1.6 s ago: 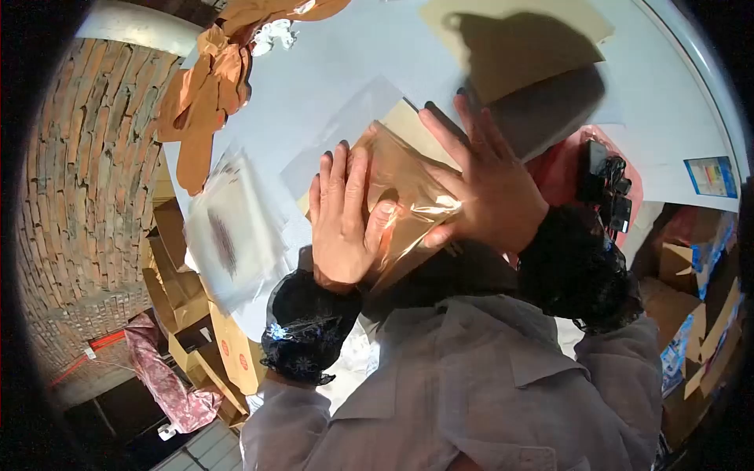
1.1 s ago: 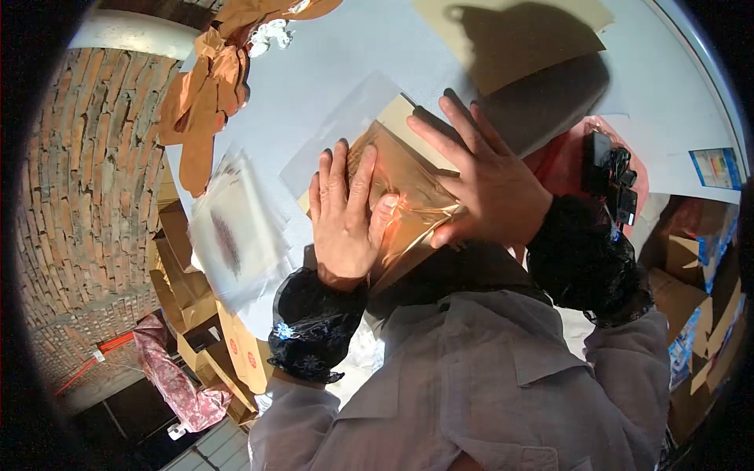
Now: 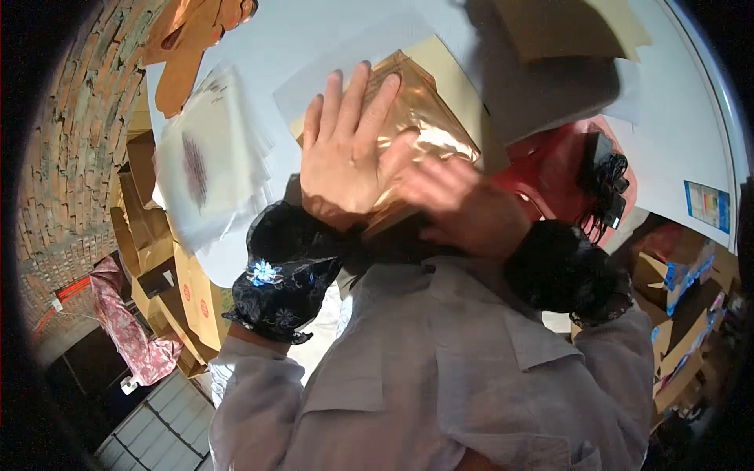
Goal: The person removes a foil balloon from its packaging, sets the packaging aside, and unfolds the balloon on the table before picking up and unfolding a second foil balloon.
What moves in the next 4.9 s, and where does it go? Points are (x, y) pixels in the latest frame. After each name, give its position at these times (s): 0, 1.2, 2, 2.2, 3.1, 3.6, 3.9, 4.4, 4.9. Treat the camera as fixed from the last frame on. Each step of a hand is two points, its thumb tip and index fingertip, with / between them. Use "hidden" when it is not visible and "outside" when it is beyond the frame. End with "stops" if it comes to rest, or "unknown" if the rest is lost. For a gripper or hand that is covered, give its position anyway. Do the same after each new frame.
clear plastic packaging bag: (377, 106) (381, 97) (383, 96) (380, 95) (381, 96) (378, 89) (370, 92) (375, 98) (371, 100)
left hand: (409, 137)/(393, 79) (414, 146)/(380, 72) (414, 142)/(391, 77) (415, 143)/(392, 79) (414, 130)/(401, 76) (420, 139)/(413, 84) (419, 142)/(402, 74) (419, 144)/(392, 69) (410, 150)/(374, 61)
right hand: (429, 236)/(409, 188) (457, 187)/(452, 97) (451, 191)/(448, 109) (441, 186)/(447, 86) (444, 184)/(447, 109) (436, 189)/(444, 104) (462, 185)/(467, 120) (436, 183)/(448, 88) (433, 185)/(435, 84)

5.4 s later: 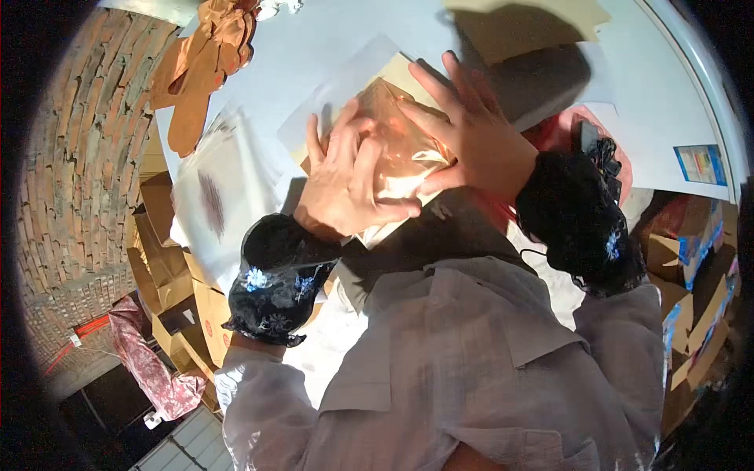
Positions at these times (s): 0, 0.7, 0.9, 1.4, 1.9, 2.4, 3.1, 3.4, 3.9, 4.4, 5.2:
folded copper foil balloon with backing card: (379, 153) (388, 149) (388, 146) (402, 143) (406, 141) (390, 129) (394, 128) (389, 125) (395, 131) (387, 136) (391, 147)
clear plastic packaging bag: (365, 125) (377, 129) (378, 125) (387, 122) (390, 121) (373, 110) (385, 109) (386, 107) (392, 111) (378, 108) (373, 125)
left hand: (407, 210)/(383, 144) (423, 186)/(409, 146) (421, 173)/(407, 140) (393, 154)/(383, 136) (392, 148)/(381, 125) (386, 149)/(380, 124) (388, 148)/(379, 120) (387, 149)/(379, 121) (406, 153)/(397, 119) (381, 87)/(378, 88) (404, 119)/(392, 89)
right hand: (428, 182)/(411, 104) (457, 175)/(457, 147) (451, 160)/(452, 149) (417, 204)/(426, 149) (410, 175)/(424, 152) (400, 147)/(406, 143) (400, 150)/(406, 139) (393, 146)/(396, 123) (384, 145)/(373, 109) (388, 149)/(385, 138) (477, 166)/(476, 145)

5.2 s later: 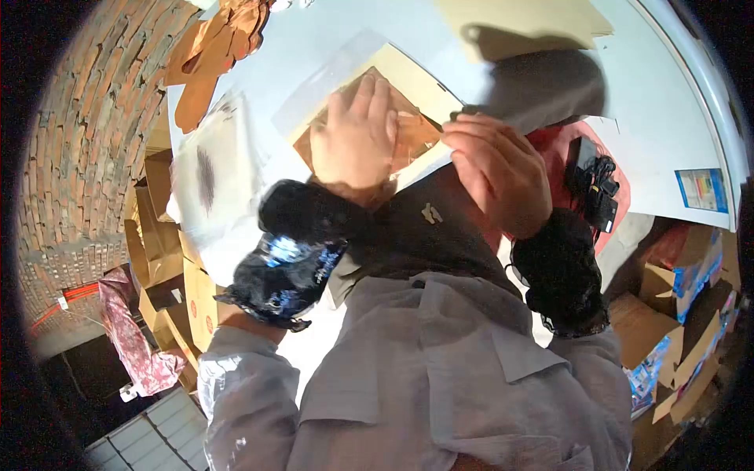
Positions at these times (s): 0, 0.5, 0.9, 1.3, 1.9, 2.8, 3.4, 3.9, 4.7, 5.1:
folded copper foil balloon with backing card: (371, 135) (362, 133) (363, 128) (363, 128) (350, 126) (351, 135) (351, 129) (341, 130) (337, 128) (327, 121)
clear plastic packaging bag: (356, 113) (345, 111) (346, 106) (348, 106) (335, 105) (339, 120) (342, 113) (334, 116) (333, 116) (323, 112)
left hand: (390, 112)/(381, 82) (395, 114)/(382, 79) (398, 117)/(376, 81) (401, 126)/(383, 83) (407, 139)/(385, 85) (415, 173)/(396, 126) (410, 160)/(377, 119) (347, 189)/(297, 160) (338, 189)/(296, 157) (339, 185)/(294, 151)
right hand: (452, 159)/(450, 136) (438, 154)/(432, 122) (438, 137)/(445, 121) (431, 133)/(441, 126) (425, 161)/(414, 118) (465, 126)/(454, 98) (448, 146)/(436, 105) (430, 157)/(416, 126) (389, 164)/(384, 137) (378, 148)/(369, 127)

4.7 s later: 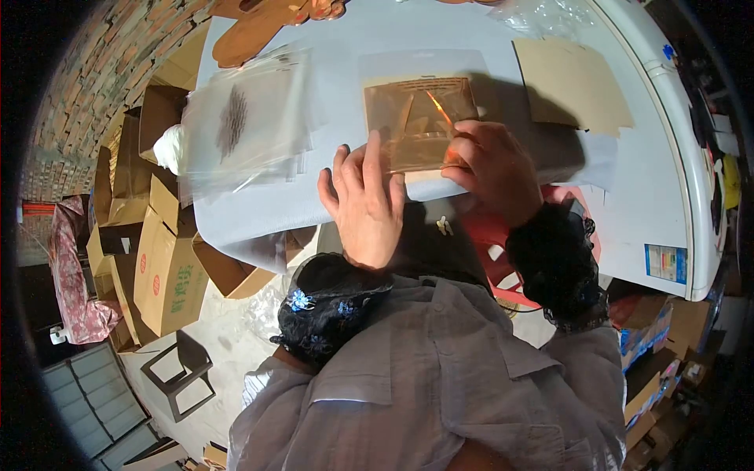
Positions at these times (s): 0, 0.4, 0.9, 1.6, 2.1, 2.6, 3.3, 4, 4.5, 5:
folded copper foil balloon with backing card: (421, 125) (415, 115) (416, 106) (424, 101) (439, 99) (438, 101) (433, 133) (429, 137) (426, 123) (424, 125)
clear plastic packaging bag: (422, 113) (415, 105) (415, 101) (424, 105) (440, 102) (439, 105) (433, 136) (429, 139) (427, 125) (425, 128)
left hand: (394, 180)/(374, 135) (397, 177)/(377, 129) (398, 176)/(378, 125) (392, 165)/(390, 129) (424, 167)/(405, 112) (437, 169)/(429, 103) (440, 208)/(436, 139) (439, 196)/(428, 144) (436, 179)/(422, 124) (376, 183)/(347, 134)
right hand: (451, 174)/(460, 150) (447, 157)/(451, 137) (450, 149)/(458, 135) (496, 161)/(493, 116) (510, 140)/(505, 109) (508, 140)/(502, 115) (497, 182)/(499, 155) (496, 192)/(492, 171) (487, 186)/(489, 172) (488, 175)/(484, 169)

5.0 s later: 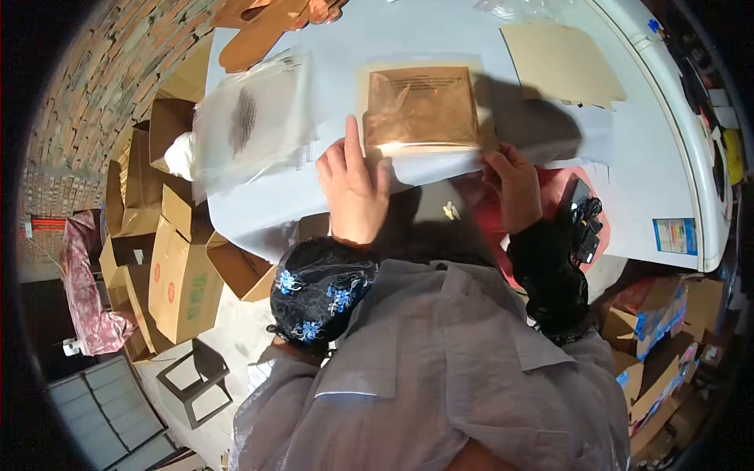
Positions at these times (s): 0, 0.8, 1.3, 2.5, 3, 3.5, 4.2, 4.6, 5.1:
folded copper foil balloon with backing card: (421, 108) (421, 150) (420, 146) (417, 140) (418, 138) (418, 138) (422, 146) stops
clear plastic packaging bag: (422, 111) (421, 150) (420, 146) (417, 140) (418, 138) (418, 138) (422, 144) stops
left hand: (381, 166)/(350, 119) (395, 207)/(355, 172) (385, 200)/(355, 175) (388, 201)/(353, 174) (387, 198)/(355, 174) (388, 200)/(357, 177) (356, 81)/(359, 71) (419, 77)/(401, 86) (420, 81)/(405, 89)
right hand: (487, 151)/(483, 147) (494, 194)/(492, 195) (495, 182)/(489, 183) (477, 183)/(469, 167) (478, 173)/(469, 166) (463, 173)/(452, 168) (469, 172)/(458, 174) (473, 174)/(463, 172) (472, 173)/(462, 168)

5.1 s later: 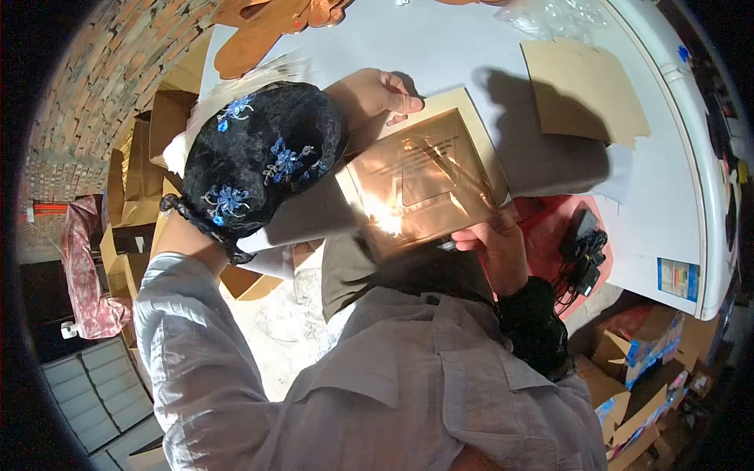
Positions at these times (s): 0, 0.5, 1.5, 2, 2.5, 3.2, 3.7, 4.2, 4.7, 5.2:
folded copper foil balloon with backing card: (419, 181) (417, 183) (417, 174) (411, 169) (407, 152) (394, 132) (393, 125) stops
clear plastic packaging bag: (419, 179) (417, 181) (417, 172) (411, 166) (407, 150) (394, 129) (393, 123) stops
left hand: (424, 105)/(407, 112) (414, 106)/(405, 114) (352, 199)/(331, 167) (388, 240)/(350, 196) (381, 216)/(365, 179) (374, 188)/(362, 148) (374, 179)/(368, 145) (376, 177)/(377, 152) (398, 179)/(387, 155) (408, 172)/(403, 151)
right hand: (472, 214)/(462, 205) (469, 217)/(460, 211) (468, 207)/(461, 207) (470, 199)/(461, 203) (468, 202)/(457, 198) (460, 174)/(460, 147) (457, 170)/(457, 150) (462, 171)/(453, 152) (458, 174)/(450, 162) (457, 173)/(449, 160)

